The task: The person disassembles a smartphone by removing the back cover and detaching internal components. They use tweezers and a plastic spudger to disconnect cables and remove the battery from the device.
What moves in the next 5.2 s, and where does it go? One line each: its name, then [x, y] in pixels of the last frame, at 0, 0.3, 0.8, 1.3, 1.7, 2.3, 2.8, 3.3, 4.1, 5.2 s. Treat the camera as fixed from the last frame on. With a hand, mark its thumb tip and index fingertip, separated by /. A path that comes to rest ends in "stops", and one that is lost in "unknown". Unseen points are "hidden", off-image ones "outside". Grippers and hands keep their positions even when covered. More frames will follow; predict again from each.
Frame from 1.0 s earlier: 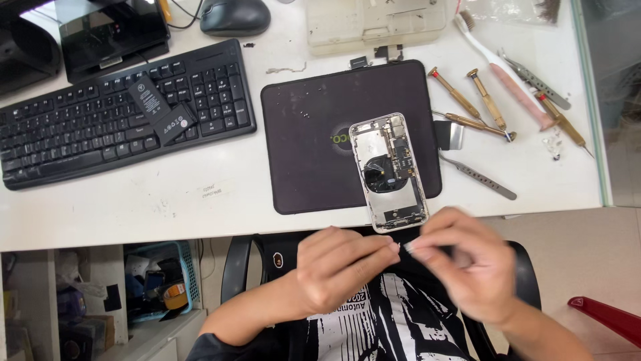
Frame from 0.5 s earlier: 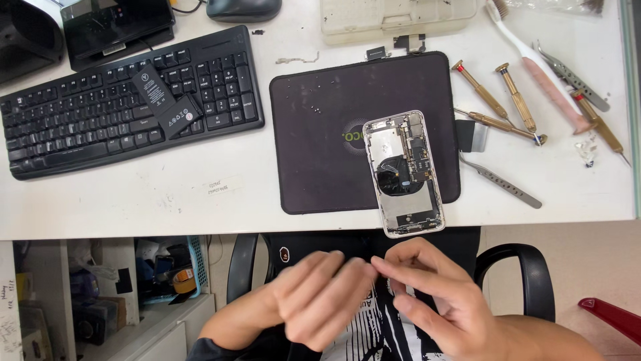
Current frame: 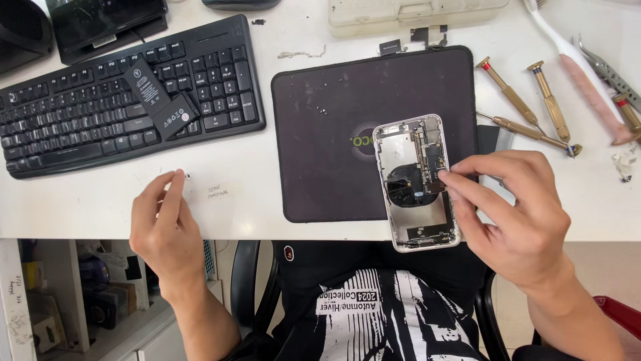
small crumpled adhesive scrap: [187, 175] [190, 150] stops
left hand: [176, 185]/[177, 173] [181, 178]/[174, 176] [391, 213]/[396, 187] [403, 219]/[399, 184] [406, 209]/[400, 172] [396, 200]/[385, 168] [395, 209]/[391, 182] [394, 210]/[388, 177] [389, 212]/[389, 173] [406, 203]/[400, 178]
right hand: [458, 188]/[449, 174] [481, 168]/[475, 156] [482, 178]/[477, 163] [477, 176]/[472, 162] [471, 178]/[468, 163] [472, 179]/[467, 166] stops

